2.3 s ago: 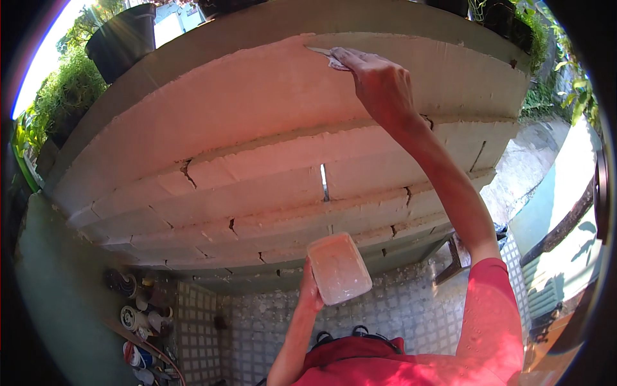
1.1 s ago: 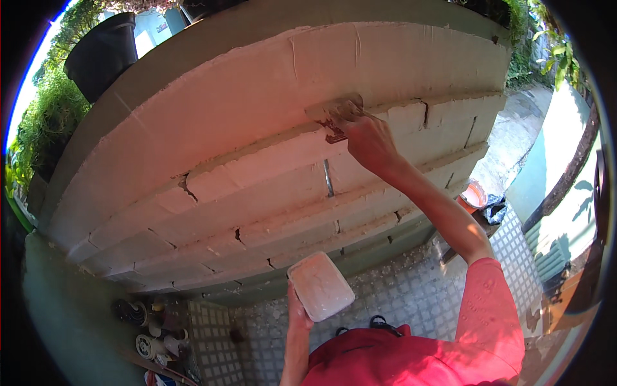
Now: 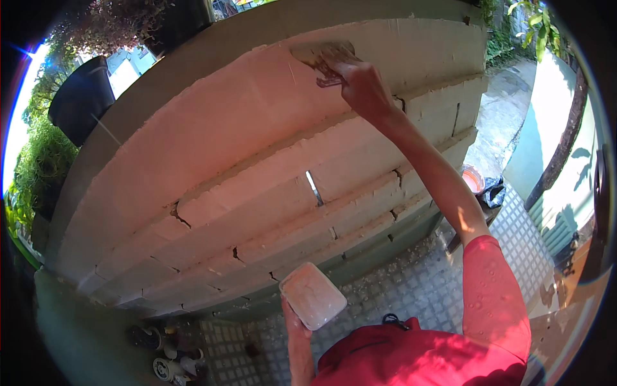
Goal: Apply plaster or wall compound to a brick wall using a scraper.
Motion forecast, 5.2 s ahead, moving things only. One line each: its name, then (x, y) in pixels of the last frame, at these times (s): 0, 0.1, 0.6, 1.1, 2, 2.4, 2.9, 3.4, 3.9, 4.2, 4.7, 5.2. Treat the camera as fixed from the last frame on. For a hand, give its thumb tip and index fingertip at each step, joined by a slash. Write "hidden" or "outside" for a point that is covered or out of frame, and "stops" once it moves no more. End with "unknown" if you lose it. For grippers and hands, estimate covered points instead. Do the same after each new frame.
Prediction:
red plastic scraper: (325, 61) (325, 77) (357, 75) (368, 110) (325, 100) (321, 101) (317, 93) (321, 94) (326, 102) (318, 79) (353, 85) (320, 88)
right hand: (343, 86)/(327, 69) (339, 90)/(326, 73) (363, 90)/(359, 82) (384, 101)/(376, 98) (335, 90)/(338, 91) (335, 94)/(337, 86) (335, 79)/(338, 73) (335, 82)/(345, 79) (336, 89)/(343, 85) (335, 73)/(345, 73) (370, 96)/(381, 102) (325, 116)/(324, 116)

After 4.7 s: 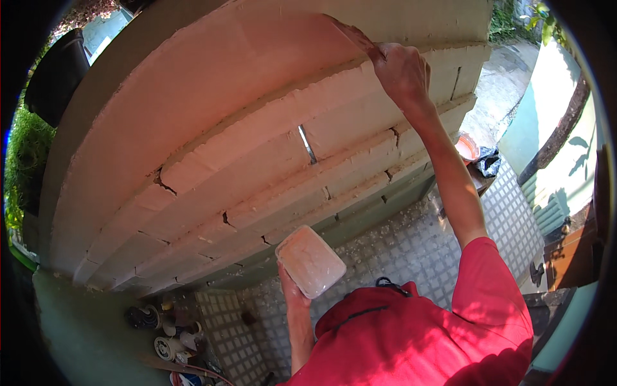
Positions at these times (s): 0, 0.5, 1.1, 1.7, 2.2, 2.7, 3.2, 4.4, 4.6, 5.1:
white rectangular plaster tub: (310, 262) (305, 267) (302, 269) (298, 271) (300, 271) (300, 271) (303, 275) (307, 273) (303, 273) (301, 276)
red plastic scraper: (353, 36) (316, 38) (298, 44) (267, 41) (275, 20) (276, 21) (277, 24) (370, 16) (298, 19) (302, 8)
left hand: (280, 257)/(294, 245) (276, 262)/(288, 251) (269, 265)/(286, 251) (267, 268)/(280, 255) (269, 269)/(283, 256) (268, 270)/(283, 256) (271, 272)/(287, 259) (275, 270)/(289, 255) (273, 268)/(286, 254) (270, 274)/(283, 263)
right hand: (372, 48)/(384, 55) (322, 66)/(321, 67) (297, 73)/(298, 70) (273, 70)/(270, 56) (281, 49)/(278, 45) (286, 54)/(282, 43) (290, 45)/(276, 30) (365, 25)/(358, 25) (299, 42)/(300, 39) (309, 30)/(305, 22)

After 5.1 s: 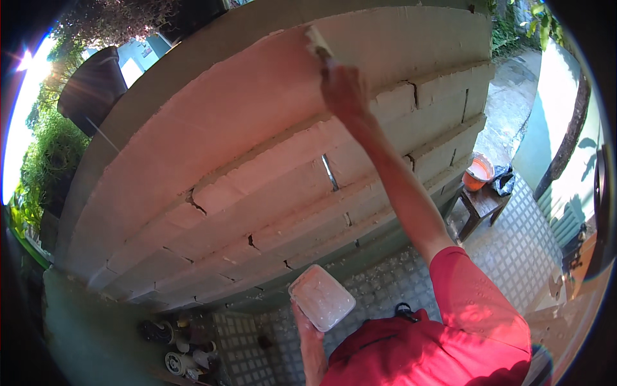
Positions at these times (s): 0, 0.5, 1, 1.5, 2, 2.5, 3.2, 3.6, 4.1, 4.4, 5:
white rectangular plaster tub: (322, 297) (322, 300) (320, 303) (317, 306) (317, 312) (314, 313) (315, 314) (315, 312) (319, 308) (319, 307) (317, 301)
red plastic scraper: (319, 47) (358, 66) (322, 74) (315, 104) (324, 110) (317, 124) (306, 101) (310, 107) (304, 99) (324, 82) (326, 112)
left hand: (292, 295)/(305, 285) (292, 297)/(306, 284) (289, 299)/(304, 285) (286, 303)/(301, 289) (289, 308)/(302, 295) (284, 313)/(299, 298) (284, 314)/(298, 300) (285, 313)/(298, 299) (288, 309)/(301, 294) (289, 308)/(301, 294) (286, 300)/(301, 286)
right hand: (326, 68)/(322, 60) (361, 82)/(356, 72) (337, 100)/(329, 83) (335, 109)/(316, 92) (342, 117)/(327, 109) (343, 117)/(332, 115) (327, 88)/(321, 88) (325, 90)/(322, 90) (322, 94)/(323, 94) (335, 84)/(329, 71) (345, 104)/(328, 97)

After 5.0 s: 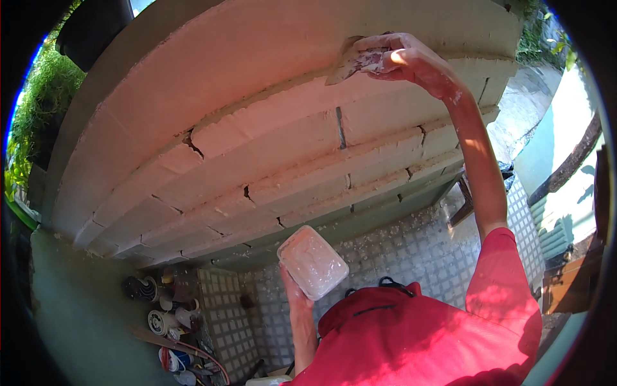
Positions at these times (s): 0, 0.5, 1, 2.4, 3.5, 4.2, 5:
white rectangular plaster tub: (312, 262) (307, 263) (304, 268) (302, 270) (344, 253) (313, 256) (301, 256)
red plastic scraper: (359, 60) (330, 48) (328, 42) (329, 51) (389, 40) (366, 31) (322, 30)
left hand: (280, 259)/(296, 245) (275, 261)/(290, 246) (273, 266)/(287, 252) (272, 269)/(286, 255) (312, 250)/(327, 236) (281, 248)/(298, 235) (269, 247)/(286, 236)
right hand: (384, 53)/(361, 47) (334, 49)/(335, 42) (331, 36)/(343, 32) (328, 34)/(337, 29) (407, 48)/(412, 48) (366, 52)/(365, 46) (327, 49)/(320, 37)

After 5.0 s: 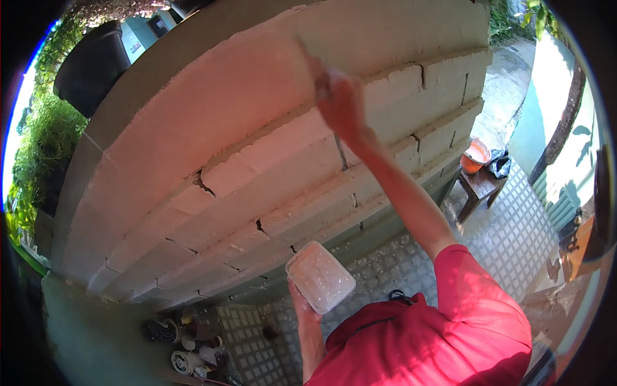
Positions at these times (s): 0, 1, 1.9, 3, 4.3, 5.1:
white rectangular plaster tub: (321, 277) (313, 284) (331, 284) (335, 237) (318, 254) (309, 271)
red plastic scraper: (311, 60) (268, 102) (331, 283) (350, 213) (272, 100) (311, 99)
left hand: (290, 273)/(304, 260) (281, 283)/(296, 268) (302, 284)/(318, 271) (294, 232)/(315, 219) (281, 255)/(297, 242) (275, 272)/(291, 256)
right hand: (320, 78)/(310, 67) (278, 110)/(272, 105) (339, 280)/(341, 271) (363, 213)/(353, 197) (267, 79)/(267, 82) (305, 87)/(304, 91)

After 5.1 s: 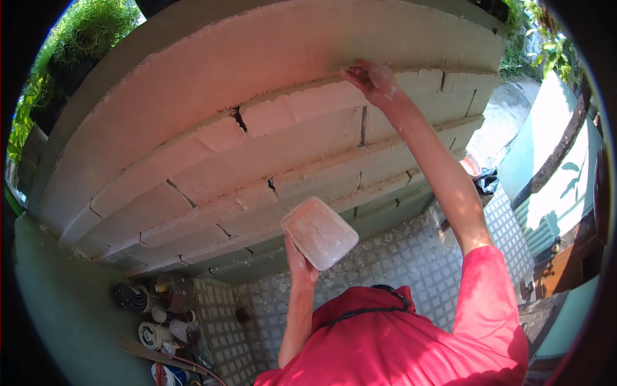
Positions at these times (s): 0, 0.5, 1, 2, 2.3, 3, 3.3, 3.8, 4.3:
white rectangular plaster tub: (320, 234) (315, 236) (305, 248) (297, 253) (293, 256) (295, 254) (289, 260) (285, 257) (284, 254)
red plastic scraper: (356, 72) (335, 11) (360, 30) (319, 29) (338, 50) (313, 33) (316, 61) (317, 70) (303, 65)
left hand: (286, 230)/(302, 218) (281, 234)/(296, 222) (271, 246)/(285, 233) (265, 251)/(277, 239) (260, 257)/(273, 243) (262, 253)/(274, 240) (257, 259)/(269, 246) (251, 258)/(263, 245) (251, 258)/(263, 244)
right hand: (353, 61)/(351, 64) (332, 7)/(325, 11) (366, 38)/(361, 35) (337, 40)/(321, 25) (357, 58)/(340, 43) (336, 48)/(320, 26) (338, 72)/(324, 52) (330, 64)/(330, 62) (317, 53)/(313, 51)

